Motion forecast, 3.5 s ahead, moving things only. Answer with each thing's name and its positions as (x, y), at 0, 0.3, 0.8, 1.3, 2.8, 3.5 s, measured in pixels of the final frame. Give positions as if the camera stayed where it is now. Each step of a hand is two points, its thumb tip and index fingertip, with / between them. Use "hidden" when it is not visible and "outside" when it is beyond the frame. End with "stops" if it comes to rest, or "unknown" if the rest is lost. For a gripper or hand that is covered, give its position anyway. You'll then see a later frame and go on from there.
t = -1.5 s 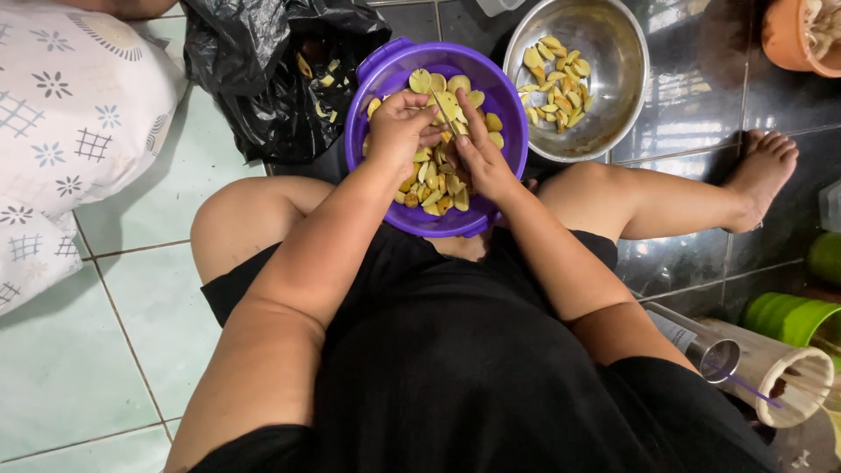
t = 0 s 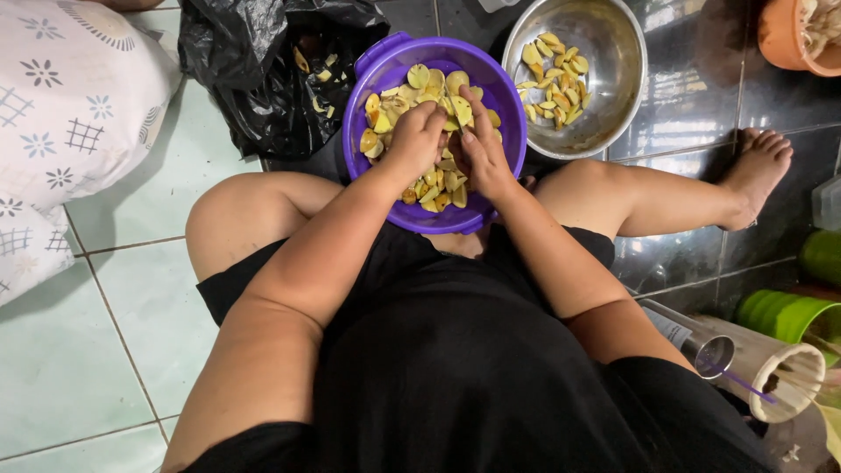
small kitchen knife: (455, 116) (451, 117) (448, 113) (446, 108) (477, 95) (482, 94)
left hand: (441, 110)/(451, 125) (442, 112)/(448, 122) (443, 118)/(448, 128) (440, 118)/(443, 131) (401, 93)/(403, 111) (436, 136)/(415, 152)
right hand: (467, 131)/(457, 91) (466, 135)/(455, 97) (468, 134)/(457, 100) (465, 135)/(457, 97) (485, 114)/(489, 68) (468, 113)/(493, 67)

